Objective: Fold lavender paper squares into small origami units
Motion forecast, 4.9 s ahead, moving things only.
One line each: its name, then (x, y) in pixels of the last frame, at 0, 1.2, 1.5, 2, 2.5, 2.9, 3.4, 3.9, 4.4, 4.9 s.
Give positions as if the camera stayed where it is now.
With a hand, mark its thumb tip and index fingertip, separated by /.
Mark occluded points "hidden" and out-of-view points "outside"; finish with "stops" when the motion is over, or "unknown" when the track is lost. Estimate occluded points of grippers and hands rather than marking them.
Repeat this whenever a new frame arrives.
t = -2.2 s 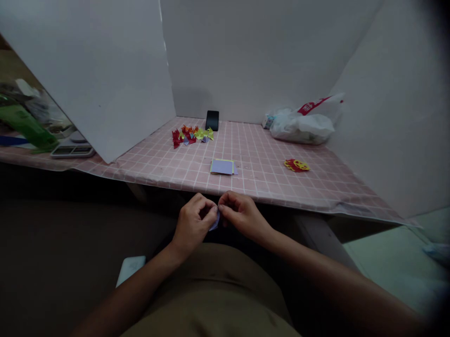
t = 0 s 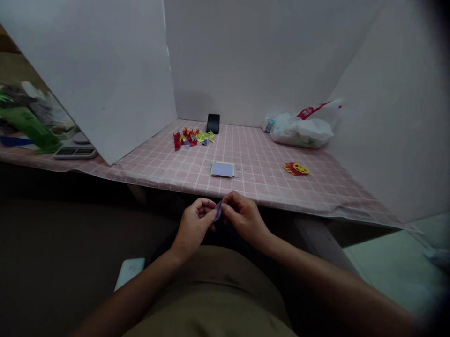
folded lavender origami paper: (218, 211) (216, 210) (216, 210) (215, 210) (214, 209) (214, 215) (210, 214) (212, 219) (213, 231) (215, 218)
left hand: (221, 209)/(217, 209) (216, 207)/(216, 205) (216, 207)/(216, 206) (216, 207)/(216, 206) (215, 206)/(214, 205) (217, 209)/(213, 204) (212, 204)/(210, 202) (213, 204)/(219, 205) (220, 217)/(233, 212) (212, 205)/(220, 202)
right hand: (222, 206)/(223, 209) (218, 209)/(220, 213) (218, 210)/(220, 214) (217, 210)/(220, 214) (220, 208)/(220, 212) (217, 211)/(218, 212) (215, 218)/(217, 217) (214, 214)/(214, 221) (212, 225)/(215, 227) (215, 217)/(220, 221)

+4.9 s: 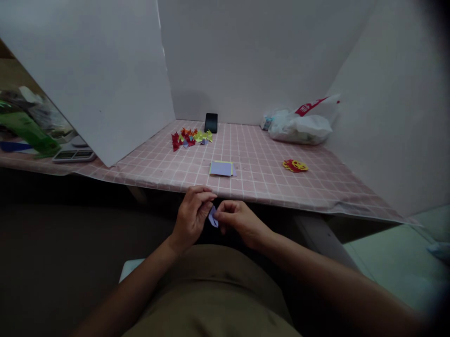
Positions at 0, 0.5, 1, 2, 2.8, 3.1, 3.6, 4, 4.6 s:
folded lavender origami paper: (213, 217) (217, 208) (217, 209) stops
left hand: (210, 205)/(218, 202) (215, 214)/(216, 211) (220, 216)/(216, 212) (210, 215)/(212, 219) (209, 208)/(210, 210) (212, 210)/(210, 208) (213, 212)/(213, 212) stops
right hand: (213, 217)/(218, 220) (216, 206)/(222, 213) stops

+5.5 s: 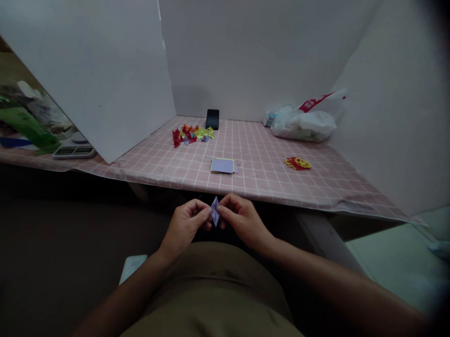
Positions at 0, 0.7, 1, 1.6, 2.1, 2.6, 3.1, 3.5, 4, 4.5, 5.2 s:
folded lavender origami paper: (215, 211) (214, 211) (214, 211) (213, 213) (212, 215) (211, 216) (211, 217) (211, 219) (212, 223) (217, 217) (220, 209)
left hand: (213, 209)/(211, 214) (212, 207)/(209, 214) (211, 206)/(211, 211) (213, 207)/(210, 215) (213, 207)/(216, 209) (211, 207)/(210, 213) (211, 207)/(209, 214) (212, 209)/(209, 214) (213, 211)/(211, 216) (214, 209)/(214, 212) (221, 220)/(215, 213)
right hand: (215, 207)/(221, 212) (214, 206)/(220, 215) (214, 207)/(220, 216) (213, 208)/(219, 218) (212, 210)/(218, 219) (212, 211)/(216, 220) (212, 213)/(216, 221) (213, 211)/(216, 215) (213, 211)/(217, 216) (220, 202)/(223, 213) (225, 197)/(228, 208)

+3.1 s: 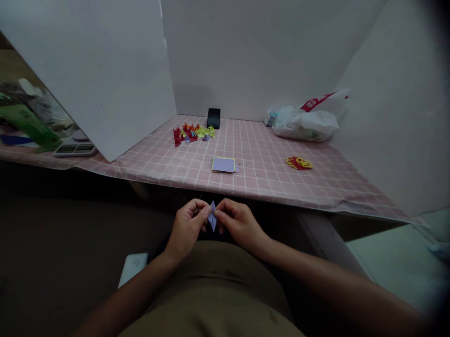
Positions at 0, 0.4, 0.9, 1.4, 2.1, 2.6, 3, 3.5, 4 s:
folded lavender origami paper: (212, 216) (212, 218) (213, 222) (218, 216) (221, 208) stops
left hand: (212, 206)/(210, 213) (213, 208)/(210, 213) (214, 210)/(212, 215) (215, 208)/(215, 211) (222, 219)/(216, 212) (215, 214)/(212, 211) (212, 213)/(208, 212) (213, 212)/(210, 212) (213, 208)/(211, 211)
right hand: (213, 212)/(217, 220) (214, 210)/(217, 214) (214, 210)/(218, 215) (221, 201)/(224, 212) (226, 196)/(229, 207) stops

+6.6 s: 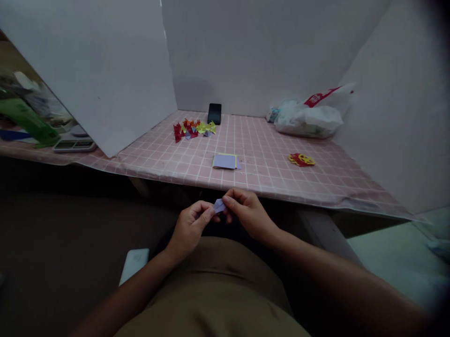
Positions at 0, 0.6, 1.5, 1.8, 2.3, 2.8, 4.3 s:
left hand: (216, 208)/(218, 216) (215, 207)/(213, 217) (213, 206)/(210, 214) (214, 206)/(211, 214) (217, 208)/(213, 215) (222, 218)/(217, 222) (218, 211)/(213, 222)
right hand: (221, 196)/(224, 207) (216, 202)/(221, 212) (213, 208)/(220, 216) (214, 206)/(221, 213) (214, 205)/(220, 214) (215, 203)/(223, 211) (220, 199)/(221, 213)

